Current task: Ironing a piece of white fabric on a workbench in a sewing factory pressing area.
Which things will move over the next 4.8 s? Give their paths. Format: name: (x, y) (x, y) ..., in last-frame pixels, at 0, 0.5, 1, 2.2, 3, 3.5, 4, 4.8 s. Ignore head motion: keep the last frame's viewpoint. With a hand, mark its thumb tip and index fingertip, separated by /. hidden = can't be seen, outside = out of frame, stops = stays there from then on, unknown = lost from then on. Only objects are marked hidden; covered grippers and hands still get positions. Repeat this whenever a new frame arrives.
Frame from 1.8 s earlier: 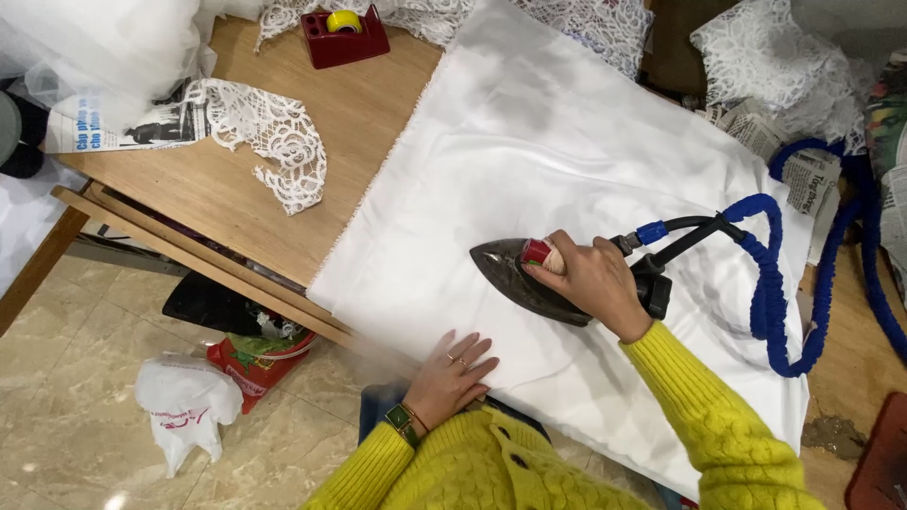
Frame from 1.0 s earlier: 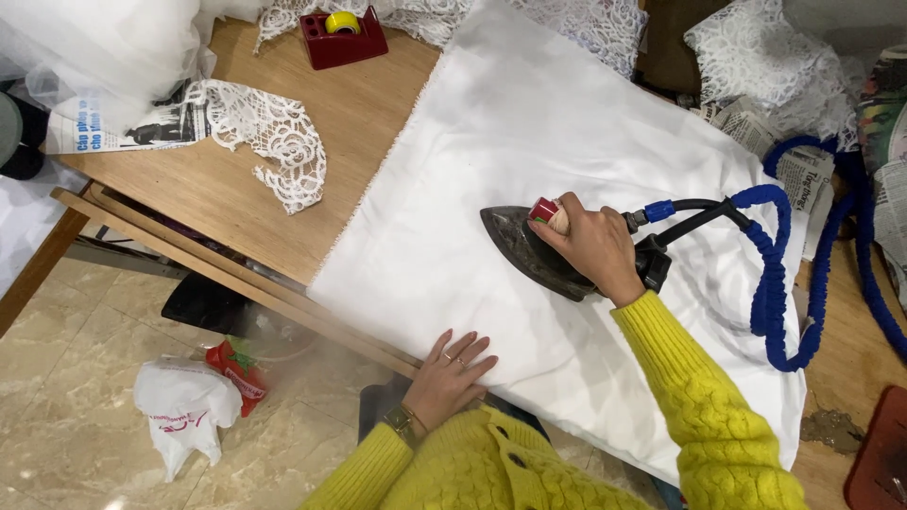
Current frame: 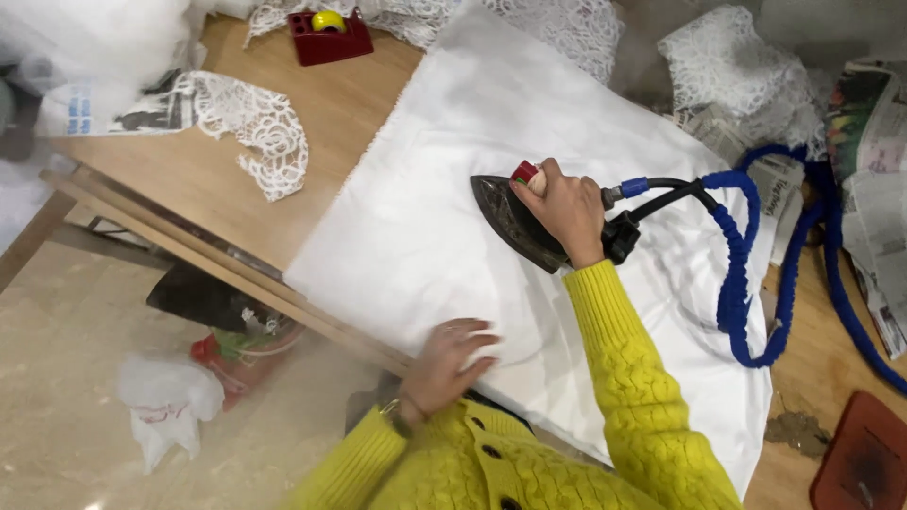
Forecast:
black steam iron with red-tipped handle: (539, 220) (541, 224) (541, 224) (491, 268) (418, 240) (419, 235) (426, 224) (441, 191)
folded white fabric: (536, 248) (536, 248) (536, 248) (533, 235) (501, 213) stops
right hand: (514, 186)/(546, 175) (516, 185)/(546, 178) (518, 185)/(545, 179) (472, 253)/(485, 225) (408, 236)/(436, 219) (408, 234)/(434, 214) (419, 216)/(443, 194) (434, 170)/(464, 160)

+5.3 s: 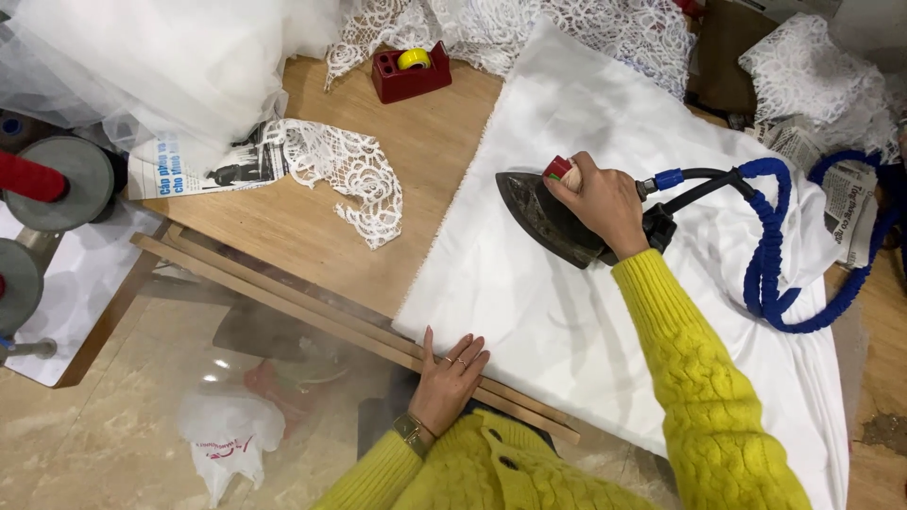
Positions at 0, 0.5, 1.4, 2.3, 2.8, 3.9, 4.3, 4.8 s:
black steam iron with red-tipped handle: (572, 217) (575, 212) (806, 452) outside outside stops
folded white fabric: (609, 262) (611, 264) (639, 266) (627, 272) (664, 280) (635, 274) (662, 272) (657, 276)
left hand: (480, 369)/(486, 355) (479, 373)/(485, 354) (566, 349)/(564, 310) (481, 315)/(450, 290) (434, 310)/(424, 308) (537, 99)/(527, 92) (499, 157)/(480, 130) (438, 329)/(403, 314)
right hand: (549, 181)/(578, 170) (550, 181)/(579, 165) (731, 449)/(732, 424) outside (818, 454)/(854, 448) outside outside (809, 508)/outside

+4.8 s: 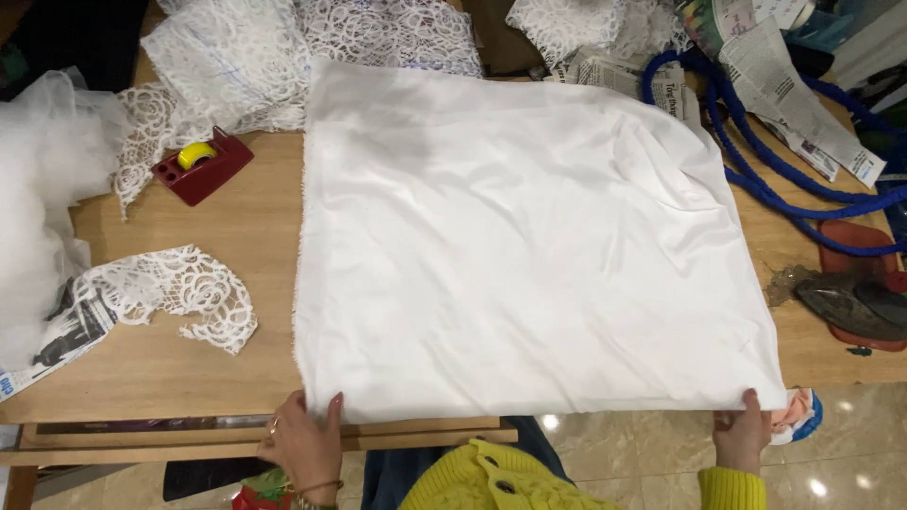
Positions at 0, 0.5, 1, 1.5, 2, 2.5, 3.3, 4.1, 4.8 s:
folded white fabric: (527, 248) (526, 250) (525, 252) (520, 273) (529, 271) (549, 144) (523, 285) (517, 287) (514, 279)
left hand: (343, 397)/(305, 399) (331, 410)/(277, 404) (319, 403)/(317, 399) (295, 415)/(309, 392) (319, 354)/(319, 298) (239, 157)/(233, 134) (319, 426)/(306, 418) (419, 287)/(403, 256) (413, 284)/(394, 254)
right hand: (748, 391)/(758, 388) (769, 387)/(764, 373) (765, 360)/(772, 373) (809, 371)/(775, 363) (796, 273)/(797, 259) outside (777, 387)/(781, 386) (505, 299)/(499, 267) (706, 261)/(713, 236)

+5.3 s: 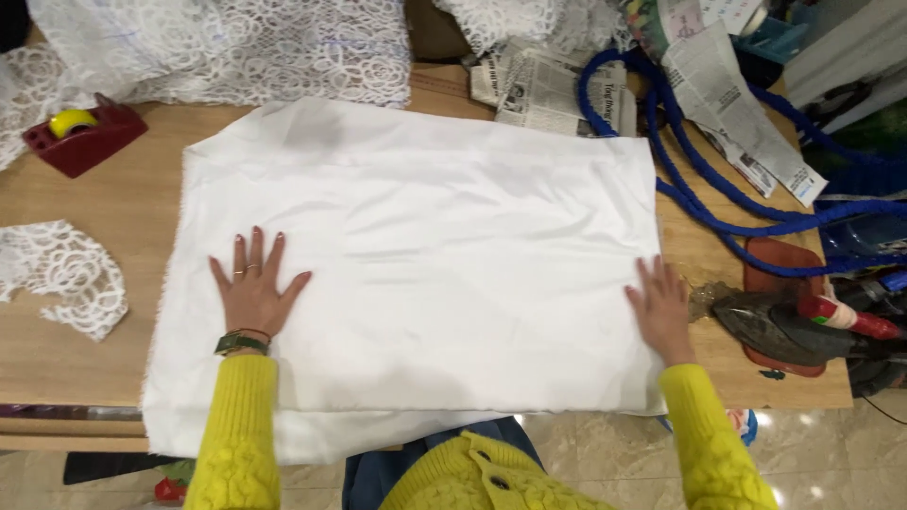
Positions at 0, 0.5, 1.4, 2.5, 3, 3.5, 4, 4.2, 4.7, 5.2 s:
black steam iron with red-tipped handle: (796, 326) (803, 326) (635, 332) (619, 303) (618, 269) (614, 256) (620, 239) (621, 237) (650, 244) (528, 372)
left hand: (309, 269)/(281, 236) (501, 390)/(497, 343) (551, 400)/(582, 394) (573, 405)/(591, 399) (570, 403)/(600, 394) (568, 406)/(597, 397) (567, 406)/(597, 397) (566, 406)/(597, 397) (568, 432)/(600, 400) (441, 435)/(456, 418)
right hand: (625, 290)/(635, 262) (805, 320)/(844, 285) (605, 334)/(617, 294) (574, 316)/(585, 270) (573, 265)/(599, 224) (571, 242)/(599, 203) (573, 213)/(603, 183) (574, 209)/(603, 182) (612, 208)/(634, 193) (511, 363)/(526, 315)

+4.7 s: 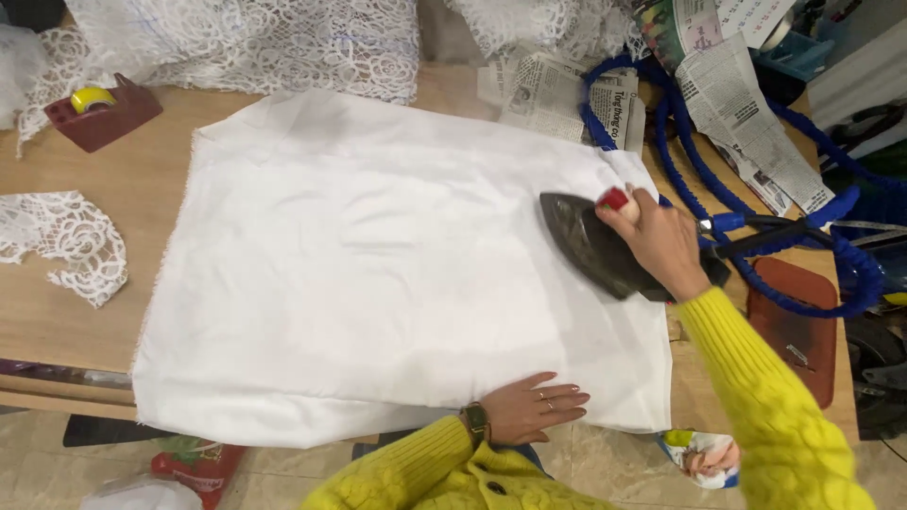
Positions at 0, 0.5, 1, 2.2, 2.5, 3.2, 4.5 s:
black steam iron with red-tipped handle: (621, 245) (509, 359) (402, 333) (391, 313) (390, 283) (394, 249) (414, 198)
folded white fabric: (408, 269) (399, 273) (388, 265) (415, 265) stops
left hand: (547, 440)/(581, 410) (412, 430)/(429, 414) (369, 425)/(377, 395) (409, 423)/(430, 404) (406, 431)/(433, 406) (404, 445)/(430, 402) (420, 436)/(440, 388)
right hand: (601, 212)/(626, 199) (484, 362)/(504, 314) (376, 343)/(397, 295) (361, 316)/(395, 285) (361, 277)/(393, 244) (365, 230)/(394, 190) (373, 164)/(412, 132)

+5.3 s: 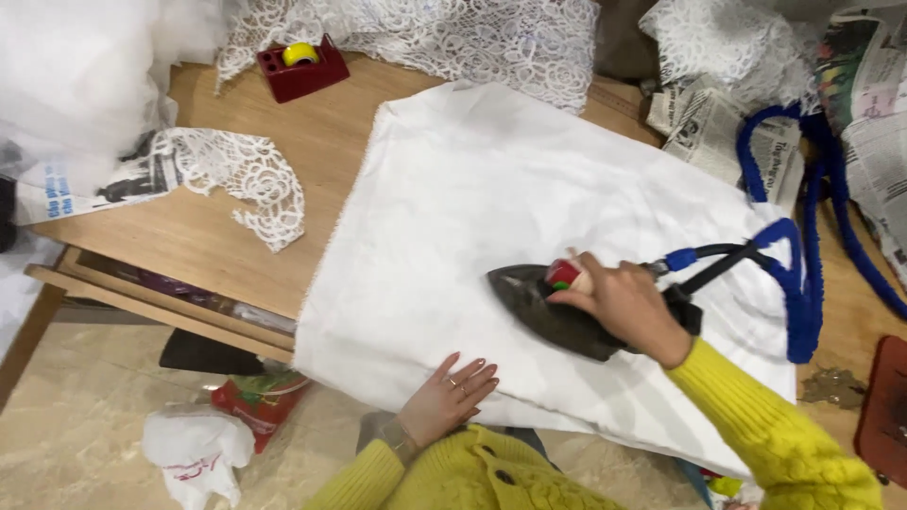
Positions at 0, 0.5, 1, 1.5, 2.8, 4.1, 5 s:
black steam iron with red-tipped handle: (578, 307) (448, 293) (442, 291) (431, 264) (447, 184) (497, 273) (523, 296)
folded white fabric: (546, 269) (539, 273) (526, 269) (524, 267) (522, 270) (524, 271) (539, 278)
left hand: (478, 410)/(498, 380) (449, 405)/(465, 382) (405, 386)/(400, 348) (406, 386)/(399, 348) (406, 388)/(404, 350) (416, 382)/(409, 350) (436, 398)/(447, 375)
right hand: (552, 303)/(573, 253) (411, 299)/(433, 253) (407, 294)/(431, 251) (399, 254)/(423, 216) (415, 153)/(450, 129) (472, 258)/(501, 218) (497, 285)/(530, 252)

